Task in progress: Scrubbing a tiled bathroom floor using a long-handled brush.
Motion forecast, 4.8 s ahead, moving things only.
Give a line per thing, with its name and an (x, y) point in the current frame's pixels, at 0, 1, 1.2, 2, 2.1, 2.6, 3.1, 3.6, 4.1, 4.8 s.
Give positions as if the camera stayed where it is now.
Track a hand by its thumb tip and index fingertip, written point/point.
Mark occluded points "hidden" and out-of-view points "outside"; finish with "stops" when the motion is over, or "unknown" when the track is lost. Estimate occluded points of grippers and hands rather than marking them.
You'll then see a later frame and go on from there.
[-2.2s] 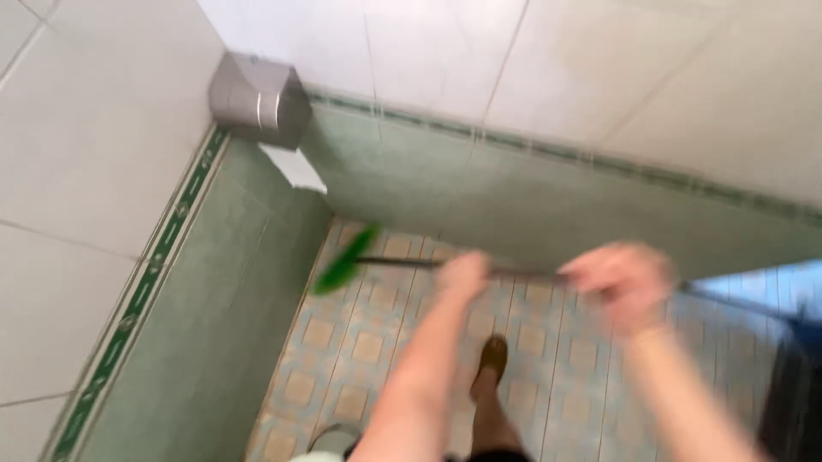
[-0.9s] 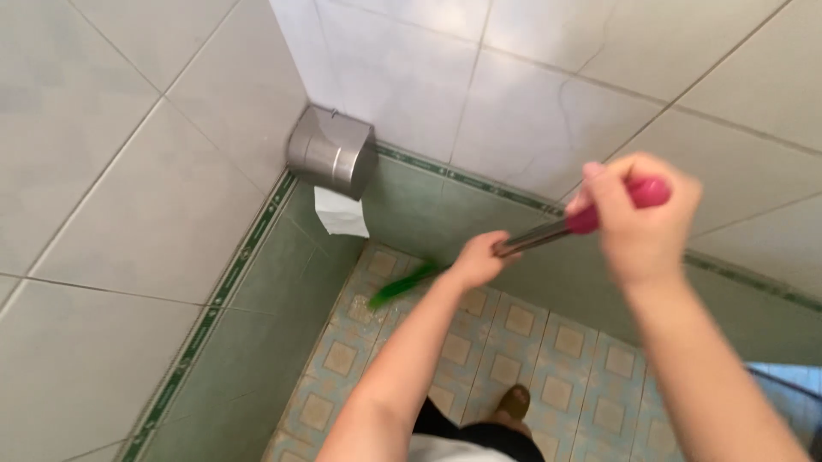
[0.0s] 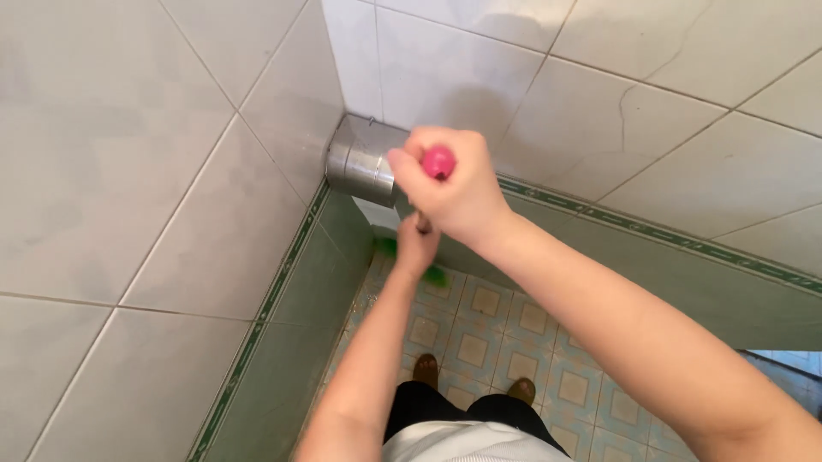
long-handled green brush with pink grip: (423, 228) (414, 246) (399, 243) (399, 231) (393, 228) (358, 250) (406, 307) (568, 284) outside (537, 358)
left hand: (441, 219)/(436, 216) (446, 226)/(438, 201) (429, 224)/(428, 202) (418, 217)/(414, 197) (409, 216)/(405, 202) (383, 242)/(376, 253) (409, 305)/(400, 304) (553, 265)/(544, 264) outside (517, 306)/(511, 304)
right hand: (396, 162)/(410, 183) (346, 209)/(366, 221) (334, 185)/(354, 198) (345, 178)/(364, 192) (339, 181)/(358, 195) (311, 175)/(327, 188) (418, 226)/(436, 245) (660, 254)/(668, 276) outside (578, 410)/(593, 423)

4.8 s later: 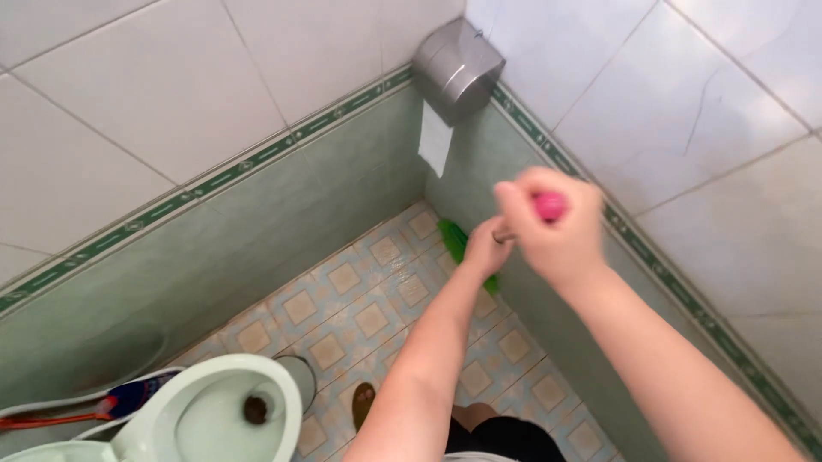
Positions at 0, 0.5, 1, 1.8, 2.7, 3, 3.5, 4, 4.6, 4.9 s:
long-handled green brush with pink grip: (501, 237) (388, 220) (187, 255) (48, 297) (32, 348) outside outside (216, 230) (78, 304) (133, 256)
left hand: (512, 234)/(508, 230) (407, 224)/(400, 223) (239, 258)/(231, 248) (142, 258)/(143, 251) (149, 280)/(137, 266) (73, 292)/(94, 298) (93, 305)/(102, 304) (291, 187)/(293, 185) (150, 293)/(153, 282) (198, 257)/(201, 243)
right hand: (506, 189)/(511, 210) (405, 131)/(415, 149) (136, 163)/(154, 176) outside outside outside outside (100, 250)/(113, 236) outside/(19, 285) (27, 197)/(70, 186)

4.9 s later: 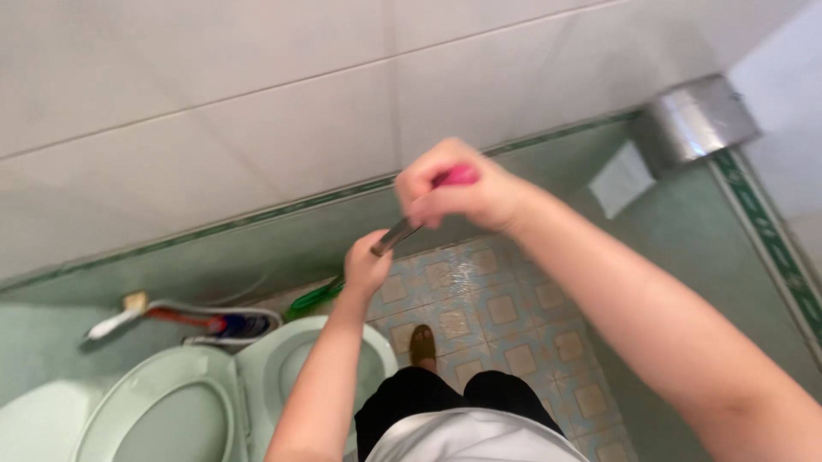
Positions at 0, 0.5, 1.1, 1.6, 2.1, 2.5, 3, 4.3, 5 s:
long-handled green brush with pink grip: (381, 246) (631, 241) (792, 349) outside (749, 273) (777, 372) outside (626, 451) outside
left hand: (388, 246)/(392, 232) (622, 241)/(638, 220) (715, 353)/(716, 355) outside/(748, 452) (662, 258)/(667, 252) (694, 367)/(700, 349) outside (586, 410)/(572, 396) outside
right hand: (417, 211)/(446, 209) (712, 290)/(742, 285) outside outside outside outside outside outside outside

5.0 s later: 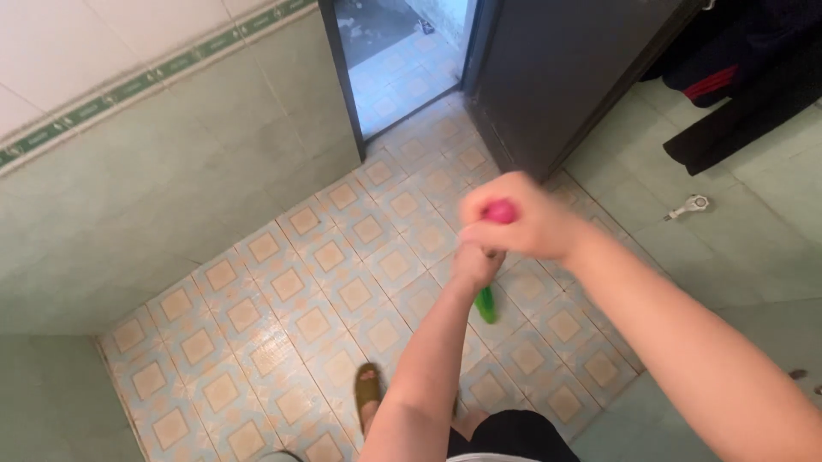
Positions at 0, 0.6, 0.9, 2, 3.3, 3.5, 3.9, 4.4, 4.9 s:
long-handled green brush with pink grip: (491, 253) (294, 197) (284, 153) (397, 59) outside outside outside outside outside
left hand: (505, 250)/(495, 233) (306, 218)/(301, 216) (303, 185)/(301, 178) (400, 106)/(402, 105) outside outside outside outside outside
right hand: (465, 244)/(494, 240) (308, 161)/(321, 169) (295, 98)/(296, 103) outside outside outside outside outside outside

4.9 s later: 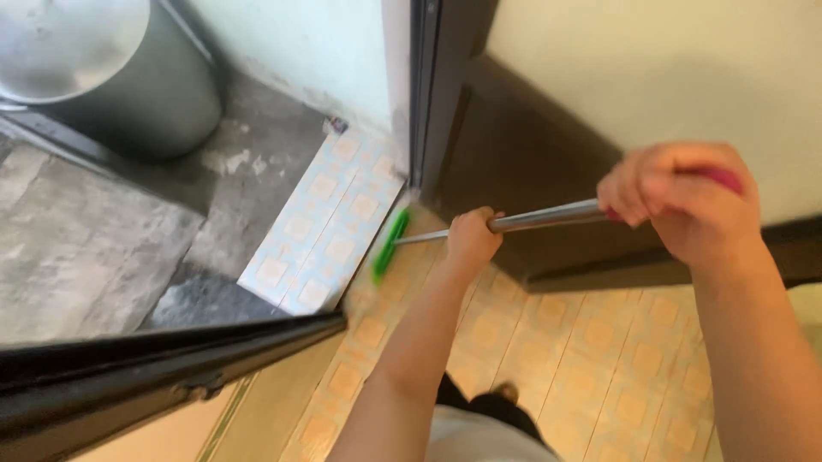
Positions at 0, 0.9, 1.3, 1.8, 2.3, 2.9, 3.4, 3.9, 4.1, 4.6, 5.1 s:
long-handled green brush with pink grip: (501, 225) (352, 223) (304, 260) (343, 223) (420, 178) (387, 172) (433, 191) (736, 430) outside outside (583, 461)
left hand: (504, 215)/(492, 227) (380, 219)/(374, 222) (332, 244)/(318, 251) (362, 211)/(357, 219) (446, 185)/(440, 180) (407, 172)/(397, 172) (450, 205)/(439, 198) (709, 425)/(691, 419) outside outside (553, 417)/(567, 410)
right hand: (658, 177)/(674, 215) (370, 174)/(384, 194) (311, 253)/(327, 265) (367, 198)/(373, 216) (452, 148)/(458, 161) (408, 163)/(413, 176) (478, 186)/(485, 193) outside outside outside outside

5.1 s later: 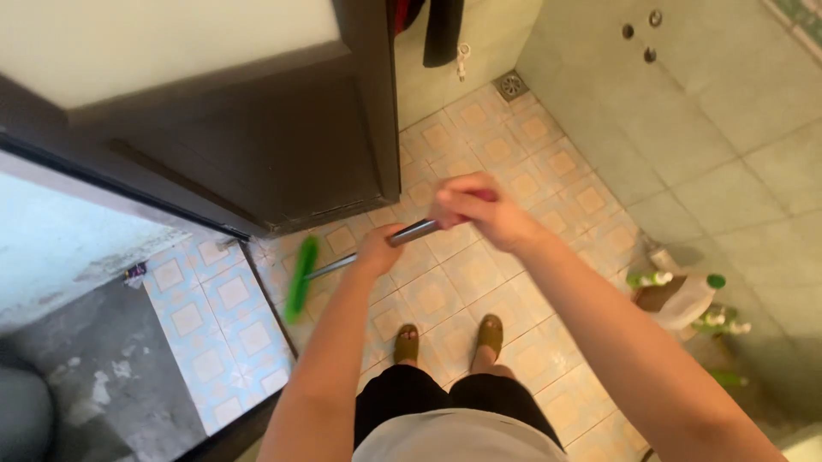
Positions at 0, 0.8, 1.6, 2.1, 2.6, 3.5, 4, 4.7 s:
long-handled green brush with pink grip: (394, 239) (483, 217) (274, 273) (271, 235) (602, 264) outside outside outside
large translucent bottle with green cap: (677, 302) (677, 302) (677, 302) (677, 302) (677, 302) (677, 302) (677, 302) outside
left hand: (402, 241)/(406, 227) (496, 217)/(496, 215) (310, 267)/(315, 259) (306, 233)/(305, 219) (605, 273)/(605, 261) outside (768, 289)/(774, 292) outside
right hand: (439, 196)/(455, 222) (618, 151)/(617, 176) (218, 181)/(249, 190) (241, 181)/(260, 197) (758, 225)/(739, 250) outside outside outside

